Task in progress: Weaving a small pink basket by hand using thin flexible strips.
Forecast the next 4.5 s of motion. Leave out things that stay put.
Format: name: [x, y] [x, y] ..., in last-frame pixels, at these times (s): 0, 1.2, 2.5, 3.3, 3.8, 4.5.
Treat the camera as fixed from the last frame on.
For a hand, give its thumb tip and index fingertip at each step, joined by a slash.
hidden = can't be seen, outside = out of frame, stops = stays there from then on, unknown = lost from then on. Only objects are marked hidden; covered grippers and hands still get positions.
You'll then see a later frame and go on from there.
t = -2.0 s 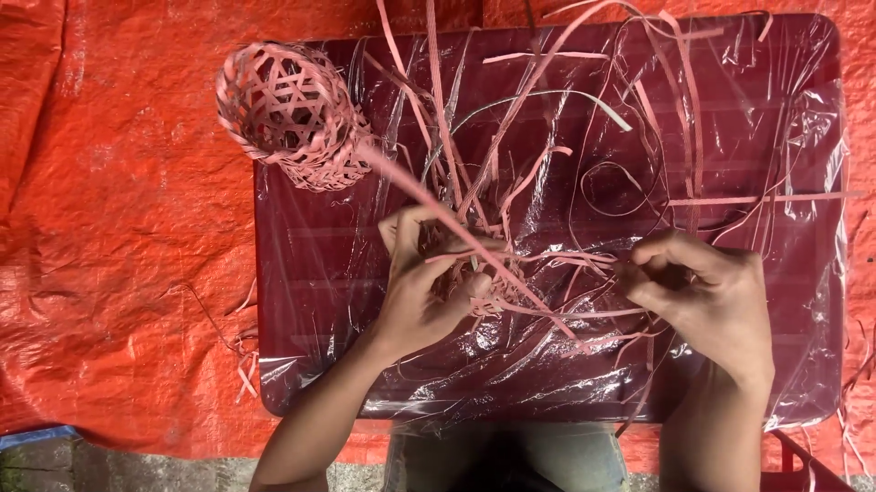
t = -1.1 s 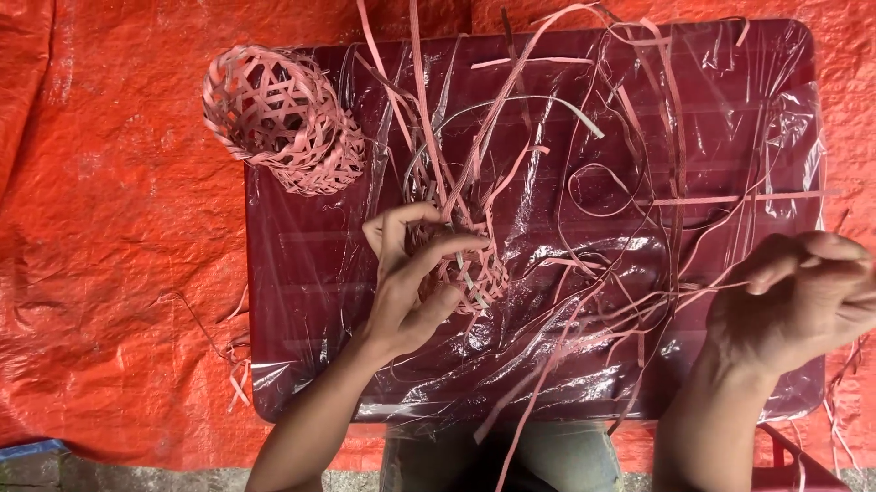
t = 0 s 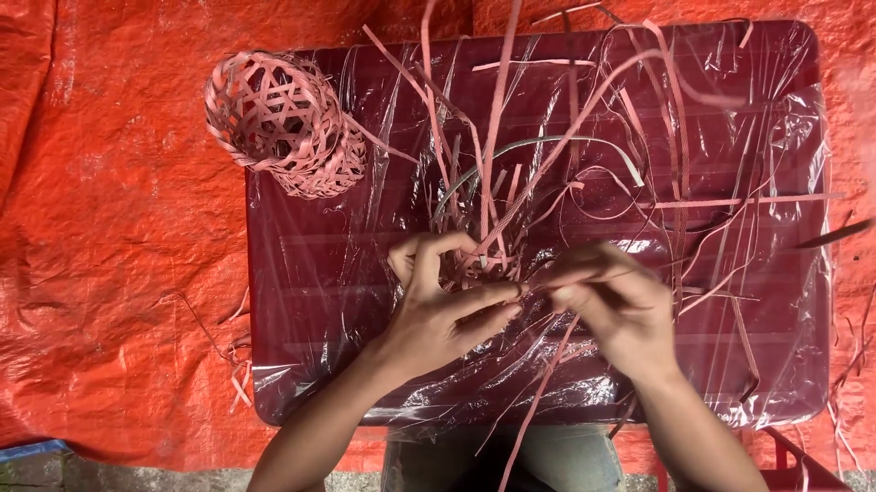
partly woven pink basket with long loose ends: [479, 280] [502, 290] [499, 287] [508, 287] [516, 293] [507, 293]
thin pink weaving strip: [691, 268] [715, 252] [696, 276] [697, 263] [700, 271] [675, 288]
left hand: [510, 308]/[516, 297] [514, 317]/[516, 261] [516, 319]/[523, 276] [518, 318]/[525, 269] [511, 299]/[523, 244] [518, 307]/[519, 254]
right hand: [555, 286]/[549, 284] [598, 280]/[561, 278] [566, 288]/[578, 279] [564, 288]/[579, 276] [551, 286]/[559, 279] [554, 294]/[564, 285]

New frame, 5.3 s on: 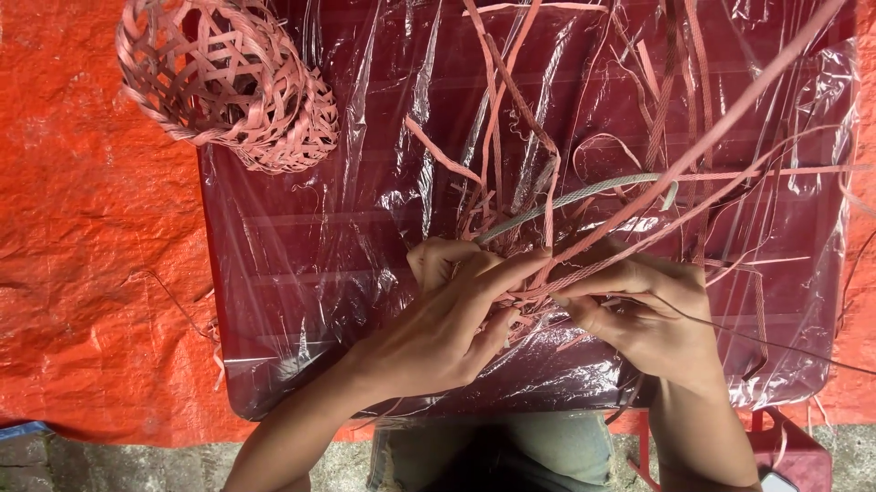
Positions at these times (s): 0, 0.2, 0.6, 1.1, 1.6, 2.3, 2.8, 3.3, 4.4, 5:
partly woven pink basket with long loose ends: [513, 287] [514, 288] [504, 297] [518, 292] [527, 288] [516, 297] [534, 301] [543, 307] [503, 311] [509, 299]
thin pink weaving strip: [719, 327] [722, 335] [696, 313] [707, 357] [716, 360] [715, 224] [744, 174] [712, 146] [695, 99] [671, 75]
left hand: [521, 317]/[534, 259] [527, 316]/[534, 257] [515, 303]/[516, 245] [512, 304]/[532, 274] [528, 311]/[542, 277] [507, 295]/[509, 247] [503, 300]/[498, 245] [501, 297]/[490, 242] [487, 299]/[426, 206] [469, 275]/[422, 204]
right hand: [566, 304]/[571, 293] [570, 311]/[573, 294] [560, 297]/[564, 283] [573, 320]/[586, 296] [585, 317]/[576, 290] [574, 299]/[585, 281] [582, 289]/[574, 271] [583, 289]/[574, 274] [697, 351]/[723, 374] [632, 218]/[669, 177]

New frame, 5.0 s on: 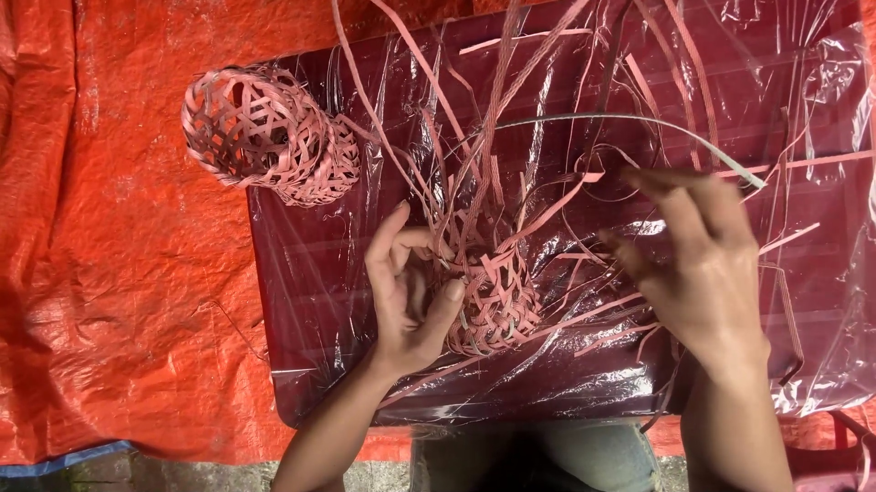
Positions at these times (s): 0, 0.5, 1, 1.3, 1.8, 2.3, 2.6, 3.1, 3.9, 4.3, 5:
partly woven pink basket with long loose ends: [490, 298] [512, 305] [523, 307] [519, 305] [517, 305] [516, 305] stops
thin pink weaving strip: [609, 89] [641, 115] [615, 115] [601, 114] [614, 118] [626, 121] [635, 123] [672, 110] [679, 116] [660, 113] [627, 107]
left hand: [455, 279]/[405, 219] [488, 297]/[439, 227] [513, 319]/[473, 295] [508, 300]/[513, 278] [516, 313]/[502, 277] [508, 303]/[512, 266] [500, 303]/[504, 270] [495, 300]/[506, 265] [497, 301]/[521, 281] [495, 299]/[526, 275] [495, 304]/[530, 288]
right hand: [612, 219]/[638, 178] [545, 301]/[551, 268] [538, 298]/[536, 282] [539, 285]/[535, 278] [541, 284]/[535, 277] [541, 284]/[536, 274] [549, 272]/[547, 263] [531, 281]/[537, 269] [539, 284]/[539, 289] stops

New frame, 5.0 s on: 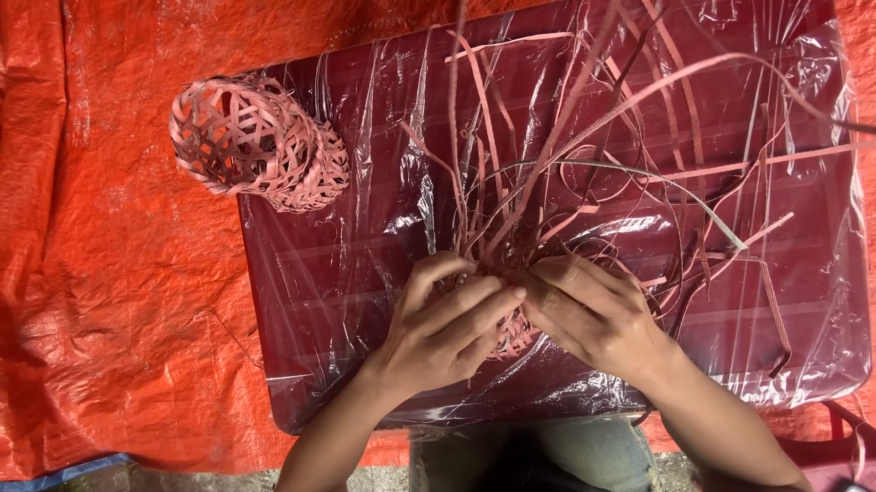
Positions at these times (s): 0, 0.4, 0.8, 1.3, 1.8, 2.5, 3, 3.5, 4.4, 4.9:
partly woven pink basket with long loose ends: [502, 307] [504, 315] [506, 315] [502, 325] [493, 327] [481, 328] [486, 331] [472, 324] [484, 318] [481, 302]
thin pink weaving strip: [609, 116] [633, 122] [653, 116] hidden hidden [696, 154] [708, 281] [667, 220] [669, 210] [566, 97]
left hand: [486, 311]/[520, 296] [489, 310]/[517, 291] [496, 311]/[516, 288] [489, 309]/[511, 280] [473, 316]/[518, 266] [474, 307]/[502, 296] [490, 311]/[506, 298] [483, 329]/[488, 268] [503, 348]/[494, 298] [482, 330]/[444, 255]
right hand: [530, 290]/[526, 295] [515, 298]/[511, 290] [513, 310]/[518, 290] [515, 321]/[516, 301] [506, 323]/[506, 305] [512, 317]/[511, 295] [517, 315]/[507, 297] [519, 308]/[509, 293] [525, 319]/[506, 295] [545, 311]/[539, 297]

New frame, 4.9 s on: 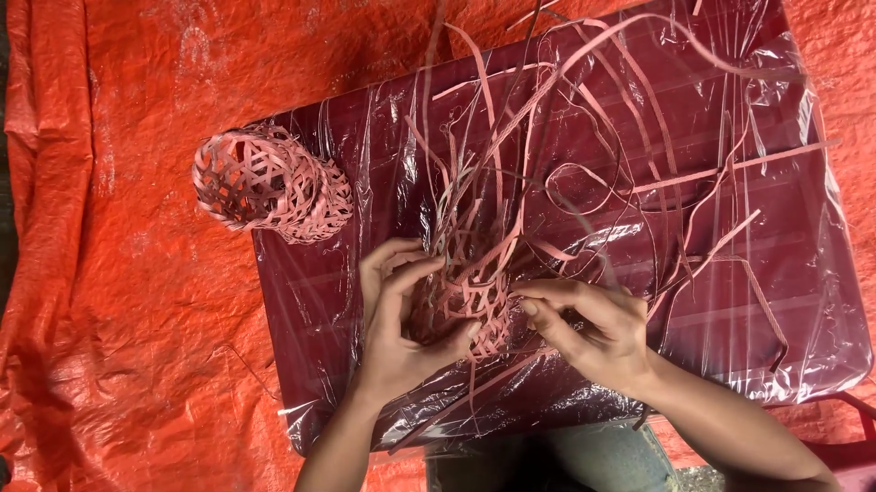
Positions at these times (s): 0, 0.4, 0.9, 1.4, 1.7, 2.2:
thin pink weaving strip: [534, 116] [571, 140] [566, 134] [611, 135] hidden hidden
left hand: [477, 330]/[438, 263] [483, 336]/[443, 275] [480, 334]/[437, 275] [475, 319]/[428, 284] [473, 318]/[445, 278] [494, 329]/[464, 289]
right hand: [535, 309]/[528, 296] [528, 302]/[530, 292] [518, 304]/[517, 296] [511, 319]/[502, 295] [514, 322]/[504, 297] [515, 333]/[505, 319]

